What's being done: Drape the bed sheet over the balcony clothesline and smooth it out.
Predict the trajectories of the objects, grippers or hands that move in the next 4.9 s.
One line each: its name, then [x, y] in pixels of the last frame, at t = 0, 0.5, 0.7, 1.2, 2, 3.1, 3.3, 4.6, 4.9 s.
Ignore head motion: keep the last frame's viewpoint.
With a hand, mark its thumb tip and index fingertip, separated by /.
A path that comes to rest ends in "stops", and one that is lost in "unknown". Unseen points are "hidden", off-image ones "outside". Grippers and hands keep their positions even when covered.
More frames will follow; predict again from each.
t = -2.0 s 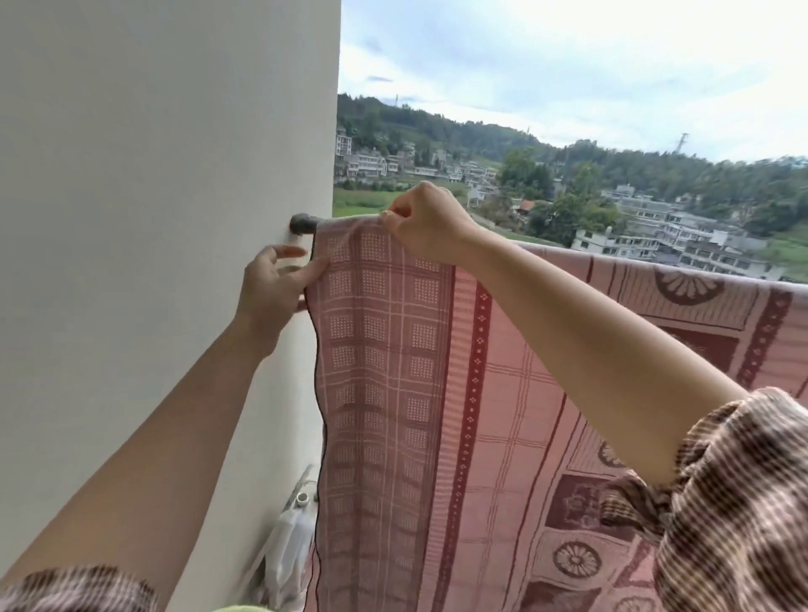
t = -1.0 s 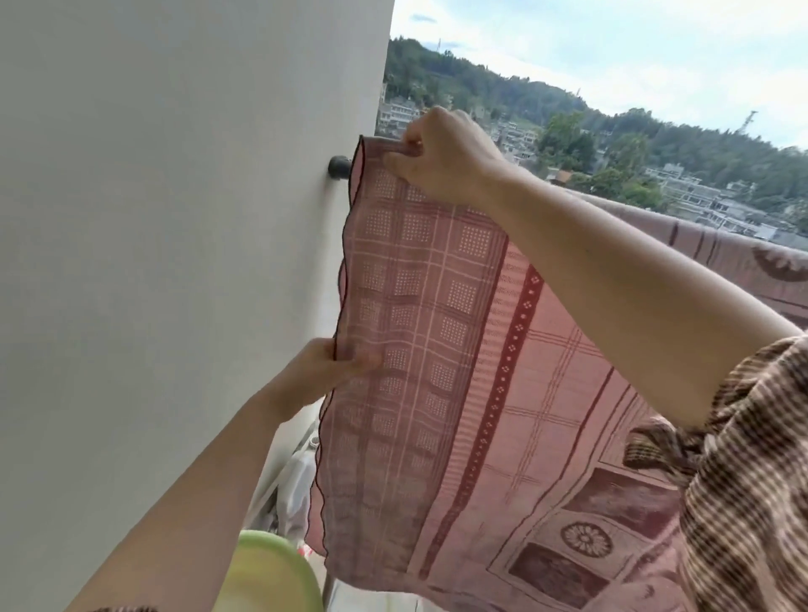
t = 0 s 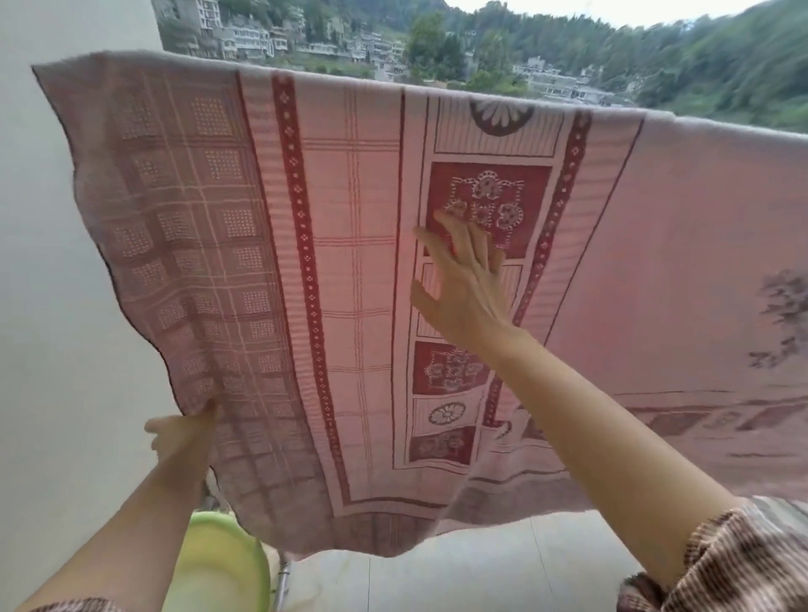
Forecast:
pink patterned bed sheet: [505, 290] [509, 292] [509, 292] [509, 292] [509, 292] outside outside outside outside
left hand: [215, 407]/[176, 427] [641, 381]/[605, 378] [791, 355]/[735, 318] outside outside outside outside outside outside
right hand: [418, 282]/[420, 229] [703, 374]/[717, 345] outside outside outside outside outside outside outside

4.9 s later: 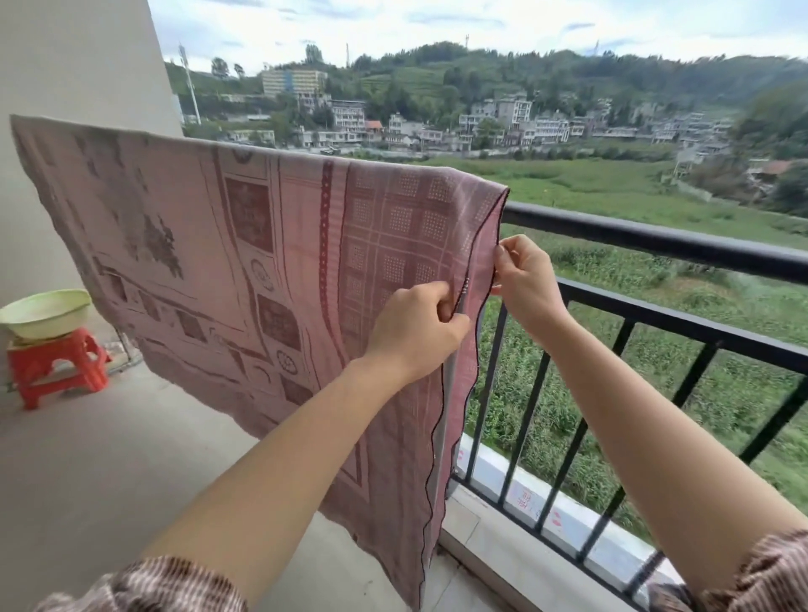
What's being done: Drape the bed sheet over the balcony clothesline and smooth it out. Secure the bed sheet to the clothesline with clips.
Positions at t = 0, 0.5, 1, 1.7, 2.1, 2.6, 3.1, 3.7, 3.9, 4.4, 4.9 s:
pink patterned bed sheet: [259, 297] [253, 298] [275, 290] [371, 317] [371, 317] [371, 317] [371, 317] [371, 317] [371, 317] [342, 333] [350, 332]
white plastic clip: outside outside outside outside outside outside outside [591, 535] [529, 464] [500, 394] [493, 365]
left hand: [455, 313]/[435, 322] [448, 354]/[428, 374] [464, 386]/[450, 387] [585, 587]/[599, 579] outside outside outside [528, 483]/[548, 477] [472, 416]/[499, 387] [476, 308]/[505, 310] [473, 301]/[475, 326]
right hand: [494, 246]/[486, 257] [478, 262]/[483, 289] [484, 307]/[487, 326] [632, 604]/[625, 609] outside unknown

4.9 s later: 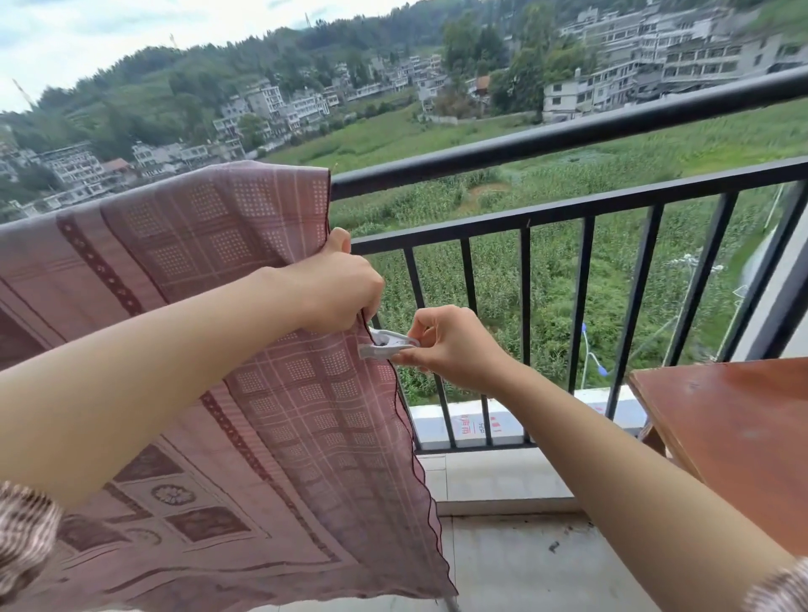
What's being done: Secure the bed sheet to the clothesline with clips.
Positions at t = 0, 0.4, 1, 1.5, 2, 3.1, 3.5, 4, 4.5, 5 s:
pink patterned bed sheet: [215, 410] [217, 408] [229, 393] [362, 447] [362, 447] [362, 447] [258, 390] [287, 410] [284, 411] [281, 410]
white plastic clip: outside outside outside outside outside [637, 549] [486, 481] [465, 504] [444, 499] [433, 493]
left hand: [333, 295]/[350, 318] [354, 313]/[373, 330] [391, 330]/[412, 333] [610, 504]/[630, 483] outside [543, 553]/[550, 507] [417, 453]/[415, 429] [413, 457]/[417, 459] [411, 456]/[415, 462] [417, 467]/[422, 468]
right hand: [392, 357]/[413, 351] [391, 358]/[409, 346] [392, 375]/[412, 344] [680, 574]/[684, 557] outside [628, 554]/[633, 558] [481, 485]/[492, 497] [464, 515]/[479, 527] [443, 511]/[461, 513] [426, 502]/[442, 501]

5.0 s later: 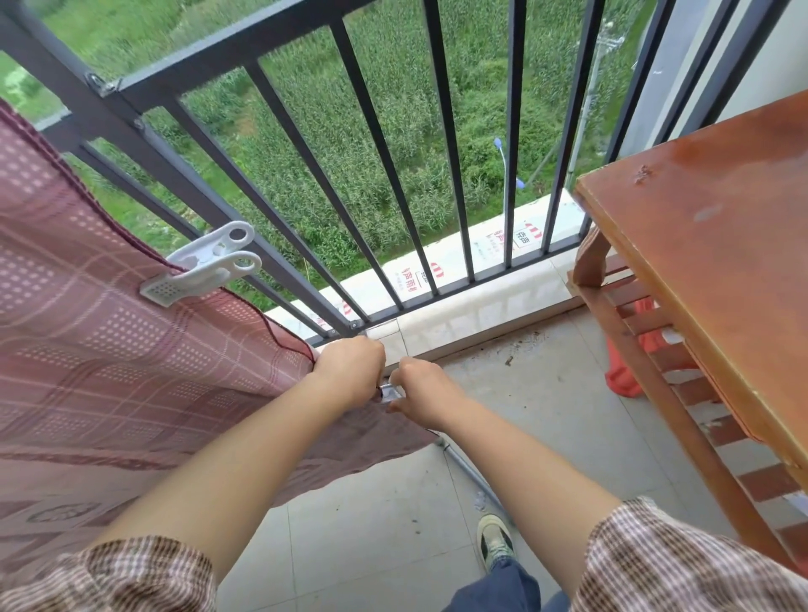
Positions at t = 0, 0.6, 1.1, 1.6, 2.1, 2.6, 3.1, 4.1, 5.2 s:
pink patterned bed sheet: [133, 385] [516, 465] [516, 465] [516, 465] [516, 465] [516, 465] [516, 465] [516, 465] outside
white plastic clip: outside outside outside outside [622, 436] outside outside outside outside
left hand: [364, 373]/[370, 370] [553, 421]/[562, 405] outside outside [570, 452]/[552, 420] outside outside outside outside
right hand: [386, 403]/[403, 394] [622, 446]/[617, 423] outside outside [620, 443]/[619, 415] outside/[118, 584] outside outside outside

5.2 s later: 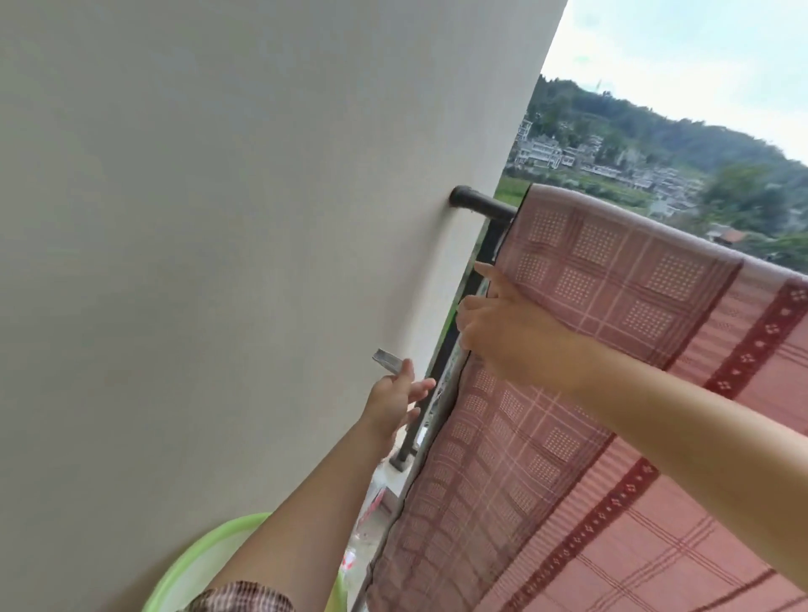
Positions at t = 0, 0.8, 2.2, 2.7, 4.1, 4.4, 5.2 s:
pink patterned bed sheet: [619, 442] [595, 436] [576, 409] [550, 403] [558, 401] [554, 396] [566, 412]
white plastic clip: [390, 363] [450, 339] [435, 358] [416, 334] [413, 341] [408, 336] [421, 342]
left hand: [409, 360]/[424, 379] [472, 358]/[473, 371] [442, 364]/[443, 376] [422, 340]/[430, 347] [419, 344]/[430, 351] [420, 348]/[431, 356] [411, 357]/[402, 365]
right hand: [488, 330]/[480, 347] [467, 298]/[458, 324] [483, 336]/[475, 342] [468, 305]/[464, 311] [478, 285]/[462, 284] [471, 293]/[463, 298] [461, 317]/[455, 313]

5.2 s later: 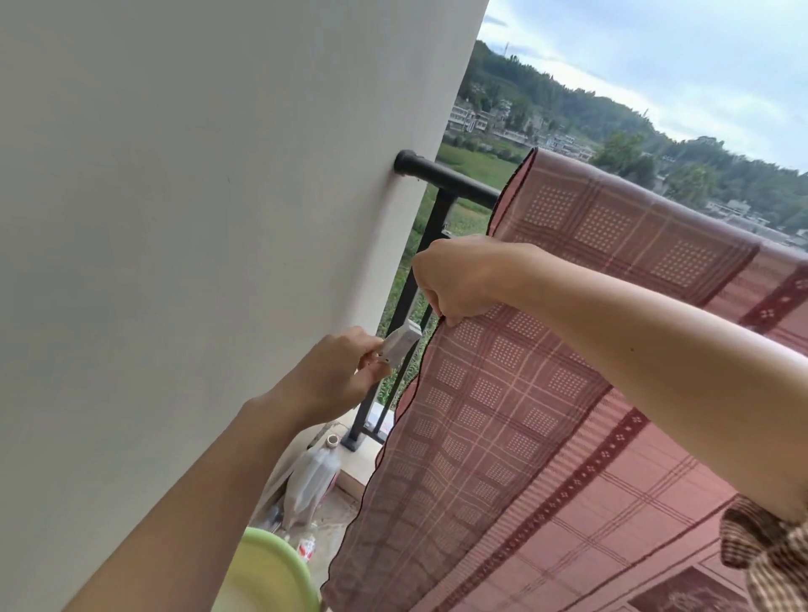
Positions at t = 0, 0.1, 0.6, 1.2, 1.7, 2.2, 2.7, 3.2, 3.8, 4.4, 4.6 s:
pink patterned bed sheet: [581, 416] [582, 420] [594, 421] [614, 432] [614, 416] [614, 416] [614, 416] [614, 416] [614, 416] hidden hidden
white plastic clip: [399, 343] [400, 346] [423, 350] [414, 345] [427, 357] hidden hidden hidden hidden hidden hidden
left hand: [390, 362]/[379, 372] [383, 360]/[370, 372] [388, 340]/[387, 346] [401, 349]/[403, 328] [427, 378]/[423, 345] outside outside unknown
right hand: [449, 313]/[442, 309] [449, 309]/[445, 307] [458, 288]/[457, 295] [453, 291]/[455, 302] [505, 400]/[503, 390] outside outside unknown

